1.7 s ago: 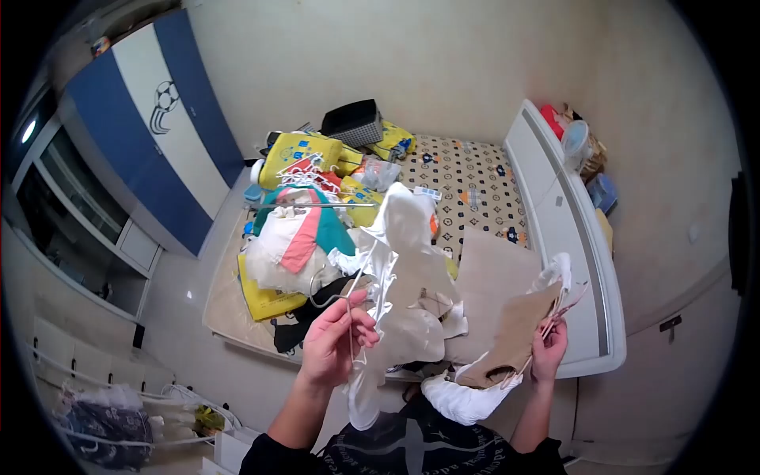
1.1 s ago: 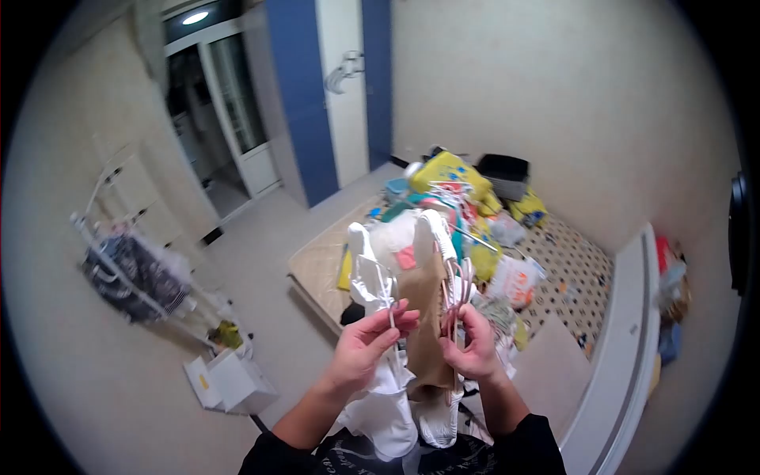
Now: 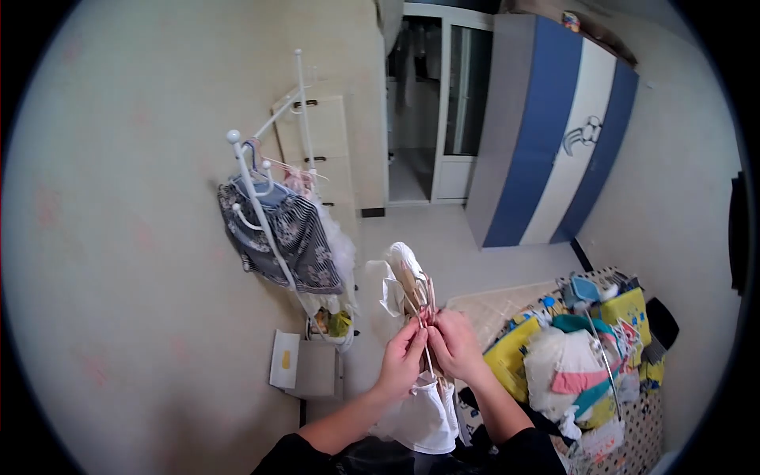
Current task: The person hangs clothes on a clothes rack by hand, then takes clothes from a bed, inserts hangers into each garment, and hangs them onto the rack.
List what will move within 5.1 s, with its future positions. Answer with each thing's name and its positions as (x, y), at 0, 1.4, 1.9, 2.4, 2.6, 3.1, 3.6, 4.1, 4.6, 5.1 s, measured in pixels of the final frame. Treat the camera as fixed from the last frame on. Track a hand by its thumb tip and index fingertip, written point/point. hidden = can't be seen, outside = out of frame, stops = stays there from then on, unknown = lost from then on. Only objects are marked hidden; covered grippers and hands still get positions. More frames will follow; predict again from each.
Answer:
white ruffled garment on a hanger: (413, 380) (340, 232) (318, 227) (306, 240) (312, 245) (327, 244) (331, 238) stops
bunch of brown and white garments on hangers: (427, 332) (334, 198) (300, 197) (291, 209) (293, 216) (293, 222) (321, 226) stops
left hand: (426, 330)/(431, 312) (330, 149)/(319, 145) (300, 135)/(286, 134) (278, 150)/(266, 154) (281, 153)/(264, 159) (304, 158)/(287, 147) (332, 242)/(321, 241) (427, 390)/(417, 393) (502, 440)/(496, 447) outside
right hand: (429, 331)/(430, 322) (348, 168)/(338, 159) (314, 157)/(301, 152) (296, 165)/(283, 164) (295, 166)/(281, 162) (292, 176)/(276, 171) (315, 211)/(310, 211) (372, 341)/(374, 343) (403, 458)/(406, 459) outside

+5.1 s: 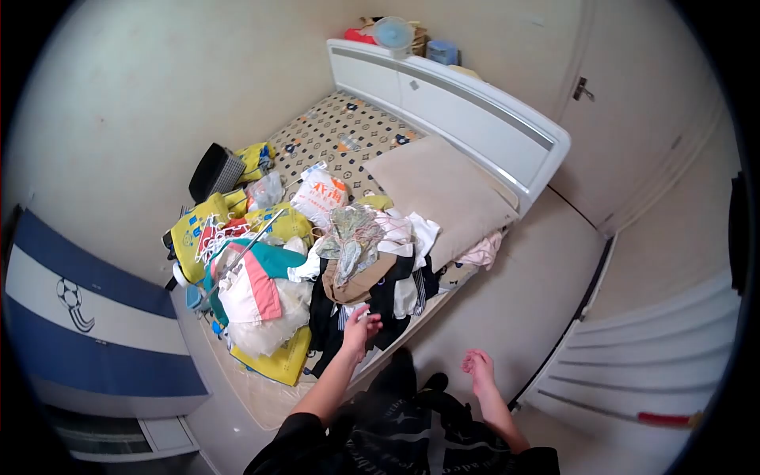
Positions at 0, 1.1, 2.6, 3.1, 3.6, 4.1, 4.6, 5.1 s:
pink wire hanger: hidden (372, 202) (354, 237) (369, 234) (358, 245) (364, 228) (345, 216) (323, 263)
pink wire hanger: hidden hidden (370, 252) (368, 257) (363, 271) (356, 266) stops
left hand: (370, 318)/(368, 307) (368, 214)/(373, 216) (343, 235)/(354, 239) (357, 241)/(365, 247) (364, 265)/(370, 267) (354, 234)/(370, 242) (345, 218)/(354, 222) (324, 269)/(334, 269)
right hand: (472, 354)/(468, 352) (412, 233)/(415, 225) (371, 198)/(367, 205) (368, 193)/(363, 196) (357, 230)/(352, 225) (427, 229)/(432, 226) (420, 205)/(421, 207) (349, 240)/(343, 228)

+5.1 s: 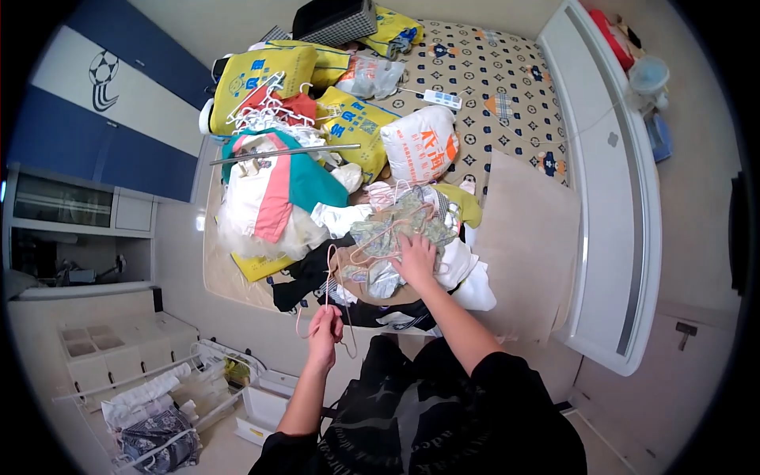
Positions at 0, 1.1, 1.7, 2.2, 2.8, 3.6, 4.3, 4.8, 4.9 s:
green floral garment: (398, 233) (392, 252) (382, 267) (335, 294) (373, 297) (384, 270) (440, 308) (474, 299) (487, 300)
pink wire hanger: (331, 303) (324, 257) (325, 259) (230, 255) (337, 256) (335, 269) (429, 309) (484, 280) (500, 283)
pink wire hanger: (386, 237) (428, 219) (423, 220) (428, 227) hidden hidden hidden hidden hidden
left hand: (329, 306)/(338, 314) (341, 265)/(338, 255) (348, 297)/(352, 286) (266, 297)/(269, 283) (347, 315)/(350, 299) (315, 285)/(328, 285) (428, 309)/(433, 310) (395, 282)/(401, 286) (417, 285)/(434, 290)
right hand: (394, 258)/(402, 238) (432, 243)/(429, 243) (413, 236)/(411, 240) (419, 241)/(415, 242) (408, 255)/(408, 233) (433, 253)/(439, 242) (468, 320)/(474, 296) (550, 315)/(550, 304) (557, 321)/(559, 310)

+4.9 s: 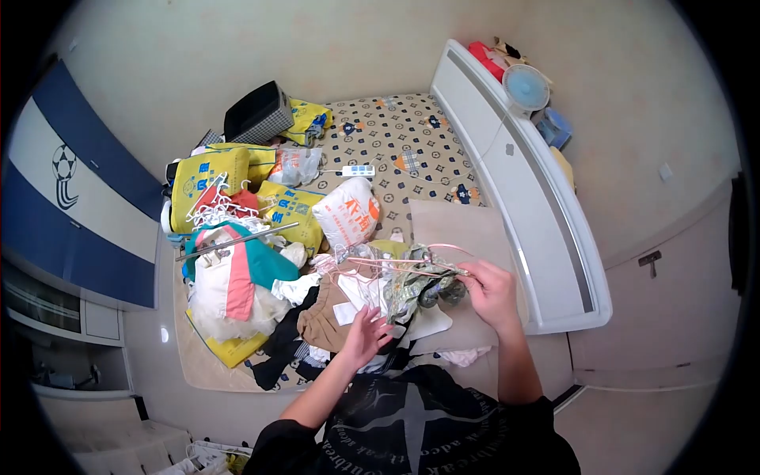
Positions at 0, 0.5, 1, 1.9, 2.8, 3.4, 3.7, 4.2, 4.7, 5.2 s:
green floral garment: (418, 293) (426, 307) (401, 294) (446, 304) (509, 328) (480, 311) stops
pink wire hanger: (410, 265) (443, 274) (415, 282) (448, 280) (507, 298) (481, 267) hidden hidden hidden hidden
pink wire hanger: hidden hidden hidden hidden (377, 289) (377, 289) (377, 289) (364, 290) (337, 305) (336, 323)
pink wire hanger: hidden hidden hidden hidden (354, 287) (354, 287) (354, 287) (354, 287) (341, 291) (334, 289)
left hand: (367, 307)/(383, 310) (365, 267)/(384, 265) (344, 249)/(357, 248) (416, 290)/(413, 280) (482, 300)/(482, 306) (465, 269)/(463, 272) (435, 285)/(433, 275) (343, 323)/(343, 318) (343, 306)/(339, 299) (325, 320)/(320, 312)
right hand: (465, 276)/(461, 268) (490, 291)/(490, 283) (476, 305)/(472, 295) (478, 293)/(477, 287) (515, 350)/(517, 343) (513, 343)/(518, 343) (467, 347)/(464, 346) (370, 307)/(378, 308) (348, 341)/(355, 339) (352, 346)/(355, 347)

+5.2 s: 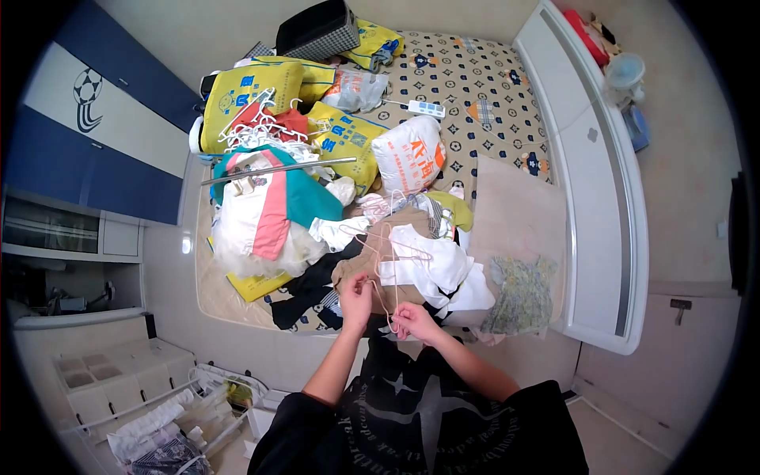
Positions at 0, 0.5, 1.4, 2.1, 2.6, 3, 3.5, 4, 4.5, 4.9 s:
pink wire hanger: (382, 291) (388, 302) (372, 274) (447, 257) (466, 287) (519, 260) (508, 254) (513, 257) (505, 306) (516, 311)
white top: (427, 264) (427, 264) (427, 262) (473, 276) (490, 297) (498, 284) (493, 299) (491, 291) (518, 292) (517, 300)
left hand: (369, 282)/(364, 270) (367, 295)/(376, 295) (376, 285)/(378, 295) (469, 256)/(469, 259) (471, 299)/(471, 297) (506, 297)/(509, 279) (503, 275)/(502, 273) (501, 277)/(495, 275) (485, 309)/(484, 314) (507, 319)/(505, 317)
right hand: (393, 317)/(396, 319) (392, 328)/(394, 330) (461, 260)/(466, 256) (491, 304)/(491, 300) (533, 294)/(534, 291) (534, 294)/(537, 290) (540, 302)/(558, 277) (529, 277)/(538, 272) (554, 268)/(556, 269) (550, 280)/(554, 290)

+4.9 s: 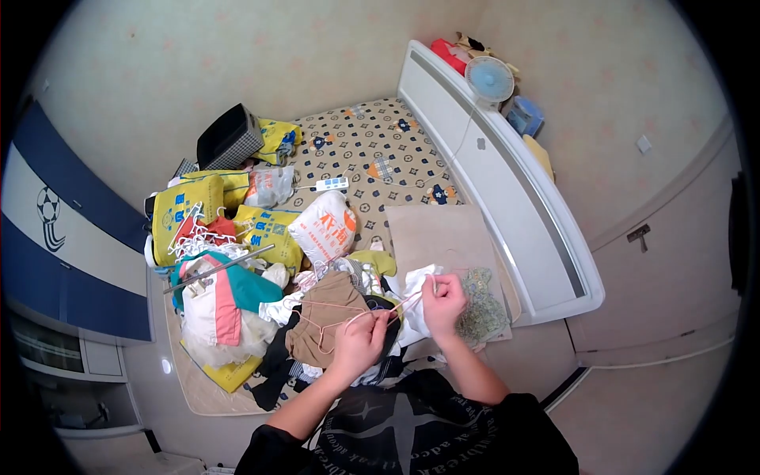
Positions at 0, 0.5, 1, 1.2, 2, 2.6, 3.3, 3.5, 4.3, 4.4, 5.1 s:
pink wire hanger: (389, 309) (391, 304) (395, 277) (414, 276) (415, 291) (399, 294) (495, 335) (469, 298) (454, 274) stops
white top: (418, 306) (419, 313) (420, 310) (425, 310) (421, 316) (388, 292) (481, 343) (485, 321) (465, 308) stops
left hand: (386, 317)/(389, 317) (385, 308)/(389, 308) (396, 321)/(390, 303) (377, 305)/(369, 295) (371, 304)/(365, 293) (410, 285)/(416, 297) (504, 346)/(502, 340) (480, 296)/(476, 295) (449, 280)/(449, 273) (439, 292)/(438, 282) (319, 333)/(320, 327)
right hand: (427, 278)/(435, 284) (421, 296)/(418, 283) (444, 288)/(443, 281) (461, 291)/(460, 284) (457, 303)/(456, 297) (428, 331)/(431, 311) (496, 339)/(500, 330) (507, 344)/(509, 337) (482, 351)/(485, 353) (476, 353)/(480, 354) (353, 335)/(347, 324)

